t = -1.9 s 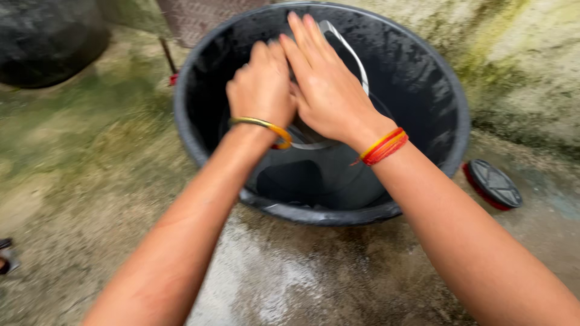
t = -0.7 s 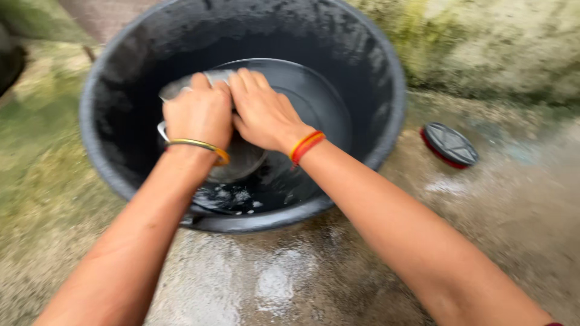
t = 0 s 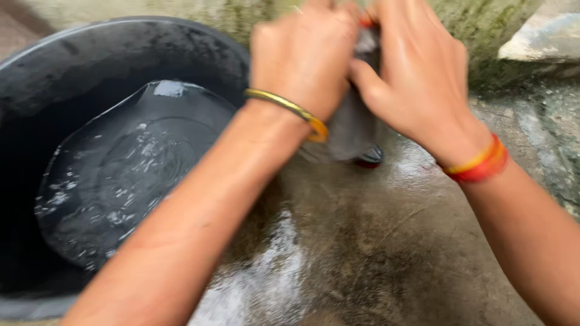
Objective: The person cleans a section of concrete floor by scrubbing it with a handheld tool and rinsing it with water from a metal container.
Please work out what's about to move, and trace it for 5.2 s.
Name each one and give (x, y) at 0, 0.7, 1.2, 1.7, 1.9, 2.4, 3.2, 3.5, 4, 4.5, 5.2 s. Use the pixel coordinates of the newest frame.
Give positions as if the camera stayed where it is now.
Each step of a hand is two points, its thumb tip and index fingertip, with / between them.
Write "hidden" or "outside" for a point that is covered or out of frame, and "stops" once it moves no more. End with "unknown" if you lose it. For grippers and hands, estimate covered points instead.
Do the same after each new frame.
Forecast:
metal can with wire handle: (349, 100) (443, 218) (408, 190) (423, 190) (427, 188) (420, 174) (418, 166) (431, 157) (442, 117) (449, 106) (449, 106)
left hand: (338, 50)/(345, 30) (447, 253)/(417, 204) (410, 206)/(369, 182) (409, 208)/(390, 163) (411, 188)/(411, 162) (410, 151)/(402, 141) (399, 141)/(400, 134) (414, 135)/(411, 126) (428, 127)/(435, 118) (422, 135)/(429, 108) (361, 170)/(347, 147)
right hand: (355, 65)/(375, 31) (452, 176)/(444, 180) (410, 169)/(415, 148) (428, 193)/(434, 178) (437, 189)/(441, 175) (433, 150)/(435, 141) (428, 133)/(426, 127) (444, 131)/(440, 123) (456, 131)/(467, 121) (456, 123)/(465, 113) (370, 184)/(364, 151)

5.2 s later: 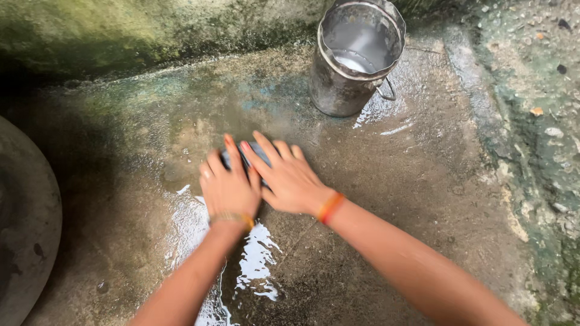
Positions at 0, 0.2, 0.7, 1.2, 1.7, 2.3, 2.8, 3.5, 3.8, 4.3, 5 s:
oval grey scrub brush with red bristles: (248, 166) (257, 173) (257, 152) (235, 118) (206, 105) (205, 135) (197, 172) (202, 138) (196, 79) (199, 88) (146, 154)
left hand: (253, 168)/(227, 138) (264, 179)/(244, 147) (261, 160)/(245, 130) (233, 123)/(218, 95) (208, 110)/(191, 87) (206, 134)/(188, 110) (203, 178)/(182, 153) (213, 143)/(193, 120) (200, 81)/(185, 59) (198, 92)/(184, 67) (156, 158)/(131, 136)
right hand: (265, 187)/(246, 144) (274, 195)/(258, 158) (272, 175)/(260, 140) (241, 139)/(231, 107) (220, 127)/(207, 95) (217, 146)/(204, 116) (212, 185)/(198, 158) (222, 146)/(207, 121) (208, 97)/(198, 69) (204, 104)/(196, 78) (166, 163)/(151, 144)

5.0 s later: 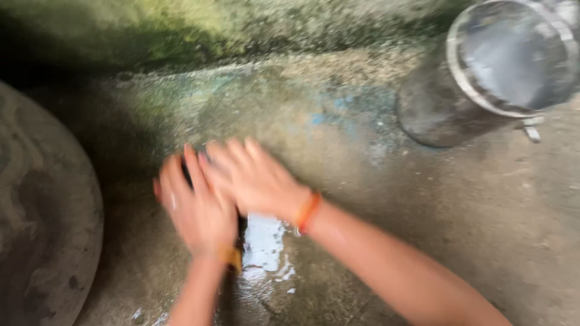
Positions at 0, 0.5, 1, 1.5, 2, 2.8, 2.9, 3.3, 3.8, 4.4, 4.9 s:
oval grey scrub brush with red bristles: (204, 177) (204, 168) (189, 86) (257, 87) (317, 114) (302, 97) (304, 101) (268, 135) (252, 206) (231, 218) (198, 171)
left hand: (213, 178)/(188, 150) (206, 166)/(180, 136) (194, 90)/(169, 64) (258, 90)/(228, 65) (322, 118)/(299, 84) (307, 96)/(289, 68) (307, 104)/(287, 75) (275, 131)/(255, 104) (254, 201)/(230, 169) (233, 221)/(205, 192) (204, 177)/(176, 147)
right hand: (223, 184)/(209, 161) (225, 179)/(196, 147) (214, 107)/(186, 79) (270, 106)/(246, 82) (329, 129)/(317, 100) (316, 112)/(305, 85) (313, 119)/(304, 91) (281, 147)/(271, 116) (261, 222)/(248, 191) (238, 239)/(223, 203) (212, 193)/(193, 159)

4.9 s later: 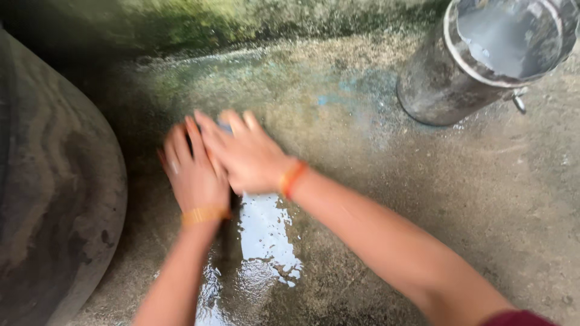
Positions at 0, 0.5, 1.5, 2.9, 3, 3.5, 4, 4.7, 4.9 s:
oval grey scrub brush with red bristles: (210, 145) (192, 137) (256, 219) (285, 203) (272, 179) (262, 209) (256, 220) (264, 199) (255, 154)
left hand: (216, 151)/(190, 122) (204, 144)/(178, 120) (266, 224)/(231, 200) (283, 204)/(247, 184) (269, 181)/(236, 163) (266, 207)/(231, 185) (258, 220)/(231, 189) (265, 205)/(238, 173) (249, 155)/(230, 125)
right hand: (223, 166)/(206, 133) (212, 163)/(191, 133) (268, 234)/(246, 207) (290, 221)/(258, 187) (277, 198)/(248, 165) (266, 223)/(235, 191) (256, 230)/(239, 198) (267, 218)/(260, 194) (261, 174)/(244, 137)

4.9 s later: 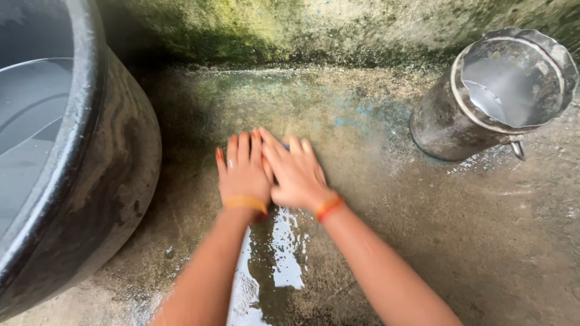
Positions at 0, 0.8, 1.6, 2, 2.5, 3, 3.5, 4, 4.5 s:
metal can with wire handle: (489, 97) (489, 97) (489, 97) (489, 97) (489, 97) (489, 97) (489, 97) (480, 94) (336, 54)
oval grey scrub brush with red bristles: (269, 158) (291, 126) (303, 97) (339, 105) (346, 162) (368, 164) (407, 138) (426, 150) (426, 150)
left hand: (264, 158)/(252, 130) (292, 140)/(287, 107) (305, 109)/(297, 81) (339, 117)/(335, 88) (346, 175)/(343, 139) (357, 177)/(357, 139) (386, 146)/(389, 100) (452, 106)/(468, 87) (322, 71)/(325, 62)
right hand: (271, 176)/(262, 141) (294, 153)/(293, 122) (305, 124)/(306, 95) (340, 127)/(342, 101) (348, 190)/(350, 156) (362, 193)/(365, 158) (392, 179)/(402, 132) (447, 149)/(475, 100) (339, 116)/(326, 74)

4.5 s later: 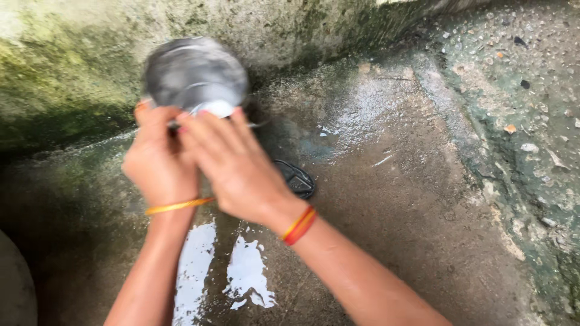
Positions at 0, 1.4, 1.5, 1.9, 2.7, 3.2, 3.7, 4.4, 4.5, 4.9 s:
metal can with wire handle: (198, 100) (124, 171) stops
oval grey scrub brush with red bristles: (285, 179) (280, 155) (281, 134) (291, 136) (339, 145) (351, 94) (362, 66) (380, 61) (385, 64) (393, 82)
left hand: (182, 126)/(180, 118) (279, 173)/(270, 143) (280, 146)/(271, 119) (291, 160)/(279, 131) (329, 168)/(321, 135) (341, 118)/(331, 92) (360, 80)/(347, 58) (370, 76)/(361, 53) (372, 82)/(363, 58) (383, 96)/(377, 71)
right hand: (215, 161)/(183, 130) (289, 184)/(277, 165) (289, 157)/(278, 140) (302, 167)/(286, 147) (335, 175)/(325, 157) (347, 127)/(338, 110) (363, 88)/(356, 73) (374, 86)/(367, 66) (377, 95)/(369, 74) (384, 107)/(381, 85)

